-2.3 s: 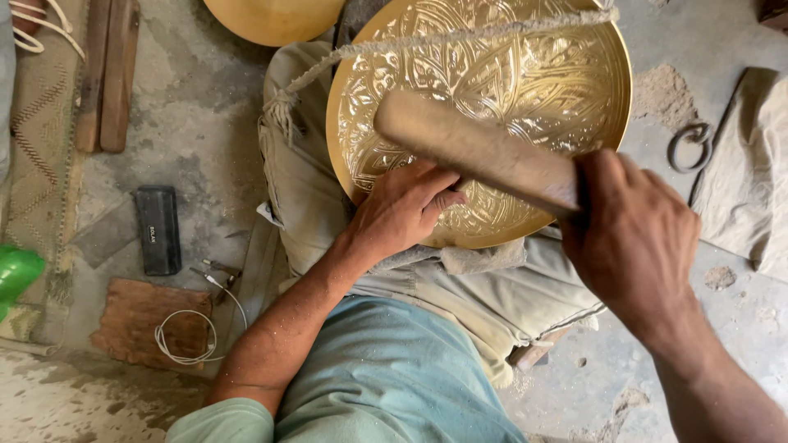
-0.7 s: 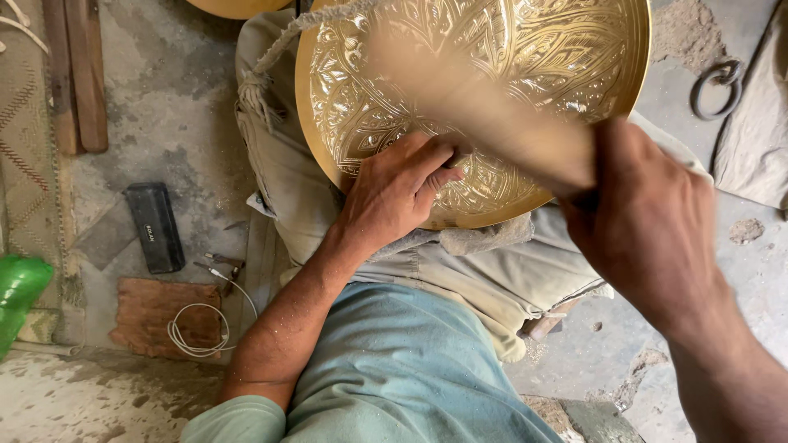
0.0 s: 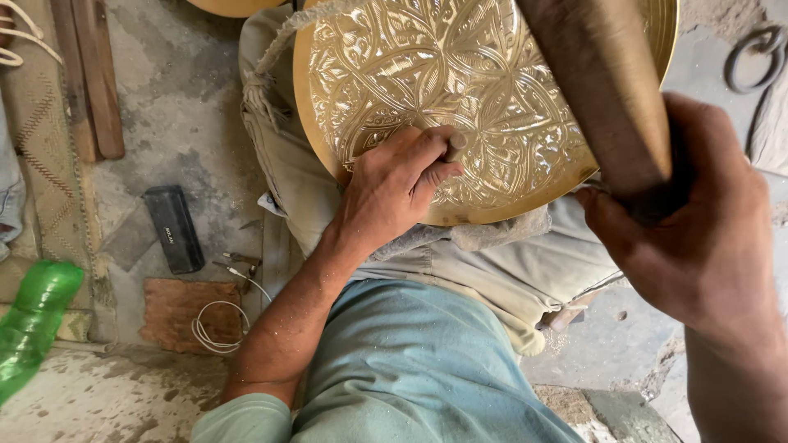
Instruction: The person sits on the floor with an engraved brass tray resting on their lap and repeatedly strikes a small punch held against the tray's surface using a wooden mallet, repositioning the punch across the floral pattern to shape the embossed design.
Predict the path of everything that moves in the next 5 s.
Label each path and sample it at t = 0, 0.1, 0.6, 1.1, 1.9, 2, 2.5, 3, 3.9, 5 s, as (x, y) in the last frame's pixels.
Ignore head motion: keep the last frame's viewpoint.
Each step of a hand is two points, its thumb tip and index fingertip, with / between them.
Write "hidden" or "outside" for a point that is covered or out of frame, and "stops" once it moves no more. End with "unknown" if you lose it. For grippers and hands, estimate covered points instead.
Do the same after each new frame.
wooden mallet: (609, 105) (652, 106) (518, 119) (509, 130) (552, 104) (501, 141) (520, 165) (701, 241) (583, 153) (583, 180)
small metal punch: (453, 145) (455, 143) (451, 150) (449, 158) (458, 149) (448, 163) (441, 166) (432, 157) (458, 175) hidden
left hand: (462, 166)/(454, 140) (460, 166)/(456, 138) (459, 167)/(448, 143) (457, 167)/(457, 136) (455, 169)/(459, 140) (458, 168)/(453, 151) (448, 172)/(444, 155) (463, 180)/(451, 166) (482, 185)/(467, 168) (473, 187)/(466, 169)
right hand: (579, 195)/(644, 118) (581, 175)/(644, 103) (597, 161)/(618, 118) (592, 167)/(605, 135) (590, 178)/(610, 125) (588, 183)/(610, 128) (602, 217)/(610, 183) (635, 253)/(674, 253) (682, 183)/(649, 111) (660, 217)/(655, 140)

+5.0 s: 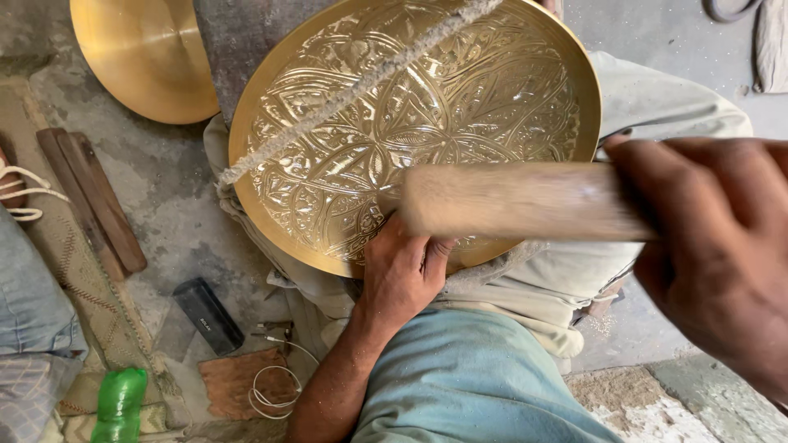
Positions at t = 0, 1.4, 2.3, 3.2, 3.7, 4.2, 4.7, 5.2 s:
wooden mallet: (566, 202) (601, 139) (602, 210) (666, 214) (667, 203) (708, 235) (709, 233) (707, 246)
small metal punch: hidden (443, 215) (435, 225) (514, 221) (509, 227) stops
left hand: (459, 230)/(448, 214) (459, 230)/(443, 212) (454, 230)/(442, 202) (499, 247)/(516, 211) (490, 249)/(508, 212) stops
right hand: (660, 222)/(628, 151) (632, 206)/(629, 128) (690, 230)/(654, 155) (653, 239)/(686, 197) (661, 235)/(679, 197) (632, 256)/(633, 246) (636, 243)/(675, 197) (630, 260)/(667, 210)

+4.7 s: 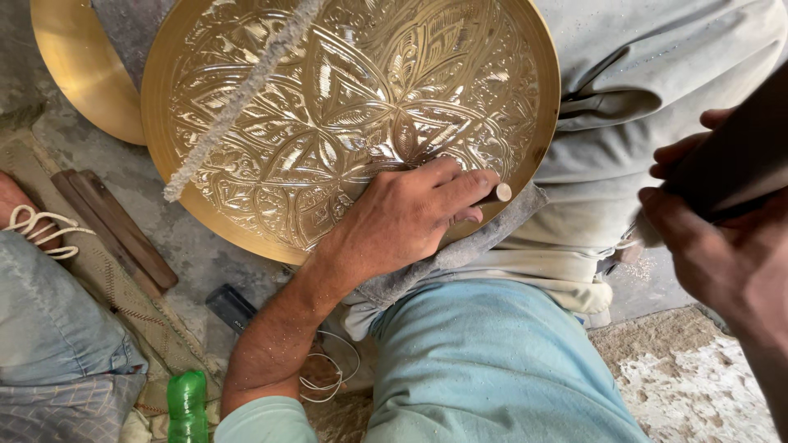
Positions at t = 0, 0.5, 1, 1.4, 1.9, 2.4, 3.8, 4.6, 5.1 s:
wooden mallet: (736, 158) (735, 174) (631, 198) (635, 201) (721, 96) (683, 130) (700, 172) (620, 167) (707, 87)
small metal punch: (495, 194) (497, 195) (487, 202) (493, 204) (492, 175) (492, 181) (510, 199) (468, 199) (290, 244)
left hand: (479, 220)/(493, 178) (479, 217)/(495, 180) (477, 214)/(495, 190) (484, 220)/(500, 192) (495, 205)/(489, 169) (484, 207)/(490, 170) (493, 222)/(507, 182) (471, 213)/(467, 190) (319, 243)/(300, 230)
right hand: (649, 183)/(691, 121) (644, 204)/(681, 139) (673, 216)/(663, 164) (678, 220)/(670, 172) (683, 191)/(672, 137) (709, 202)/(681, 137) (691, 221)/(671, 166) (678, 194)/(660, 137) (657, 150)/(695, 119)

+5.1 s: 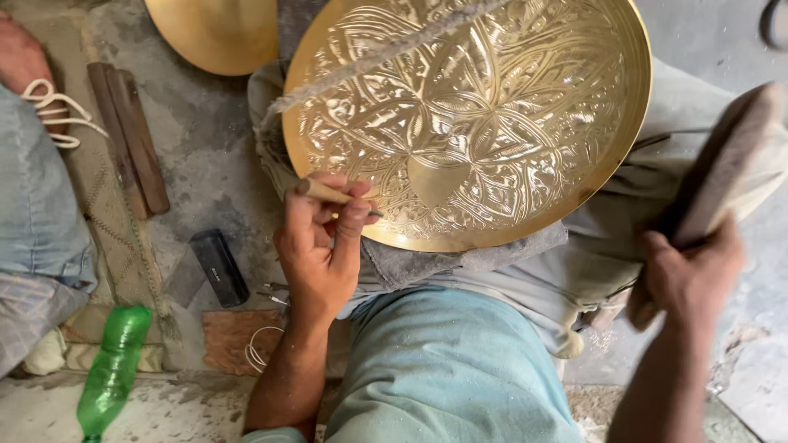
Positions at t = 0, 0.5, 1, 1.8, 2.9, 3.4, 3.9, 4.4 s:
wooden mallet: (708, 191) (704, 183) (593, 144) (573, 151) (687, 281) (689, 311) (674, 290) (673, 315)
small metal punch: (335, 197) (413, 199) (418, 197) (452, 175) (555, 226) (556, 219) (552, 226) (549, 223)
left hand: (362, 204)/(347, 188) (435, 196)/(417, 191) (446, 194)/(426, 190) (467, 192)/(454, 177) (524, 206)/(542, 202) (517, 201)/(531, 190) (533, 214)/(545, 207) (518, 203)/(528, 196)
right hand: (654, 230)/(691, 215) (645, 218)/(681, 216) (638, 182)/(667, 118) (648, 186)/(644, 128) (628, 295)/(687, 270) (625, 298)/(680, 278) (600, 303)/(654, 283) (612, 303)/(661, 286)

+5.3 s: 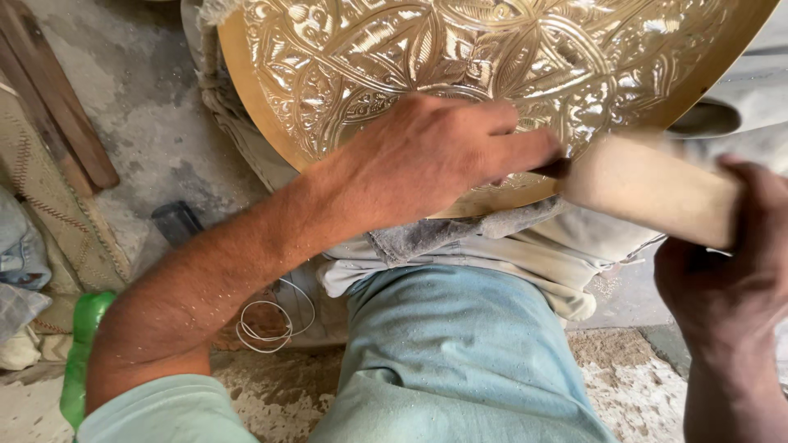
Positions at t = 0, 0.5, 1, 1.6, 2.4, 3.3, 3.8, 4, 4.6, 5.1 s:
wooden mallet: (677, 197) (626, 148) (614, 89) (686, 154) (687, 207) (616, 105) (383, 227) (422, 197) (595, 116) (703, 180)
small metal punch: (553, 169) (476, 165) (407, 162) (472, 148) (525, 171) (391, 164) hidden hidden hidden (525, 166)
left hand: (490, 143)/(550, 135) (438, 161)/(424, 122) (441, 161)/(416, 151) (461, 149)/(483, 123) (491, 160)/(522, 158) (425, 156)/(397, 154) (425, 183)/(413, 188) (416, 183)/(413, 188) (456, 160)/(433, 163) (489, 158)/(525, 140)
right hand: (700, 213)/(744, 190) (701, 179)/(683, 69) (697, 105)/outside (729, 179)/(742, 104) (603, 235)/(654, 198) (680, 112)/(674, 71) (547, 138)/(473, 40) (558, 139)/(481, 42) (704, 136)/(654, 42) (673, 209)/(719, 163)

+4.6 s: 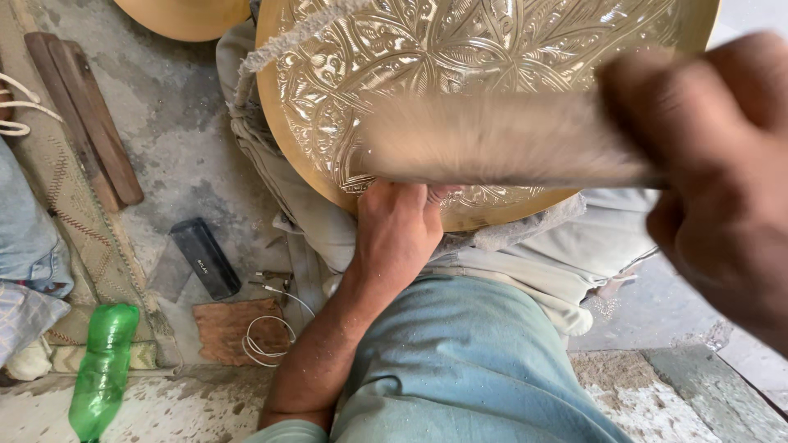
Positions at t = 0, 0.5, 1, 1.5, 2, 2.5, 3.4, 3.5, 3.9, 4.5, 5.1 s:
wooden mallet: (554, 139) (670, 198) (682, 210) (598, 269) (598, 269) (598, 269) outside (711, 108) (698, 156) (638, 246) (650, 272)
small metal punch: hidden (517, 186) (502, 168) (429, 188) (475, 150) (412, 153) (456, 164) (462, 168) (466, 168) (512, 188) (521, 213)
left hand: (455, 181)/(433, 183) (484, 179)/(517, 162) (464, 172)/(501, 153) (450, 195)/(437, 178) (476, 172)/(476, 140) (442, 168)/(418, 141) (481, 175)/(463, 162) (483, 178)/(468, 165) (482, 176)/(472, 164) (491, 187)/(524, 177) (489, 207)/(525, 205)
right hand: (669, 160)/(617, 80) (657, 228)/(694, 185) (644, 254)/(660, 218) (688, 229)/(777, 168) (765, 156)/outside outside (705, 234)/(787, 166) (683, 201)/(725, 130) (739, 171)/(720, 95) (646, 272)/(675, 227) (617, 277)/(641, 252)

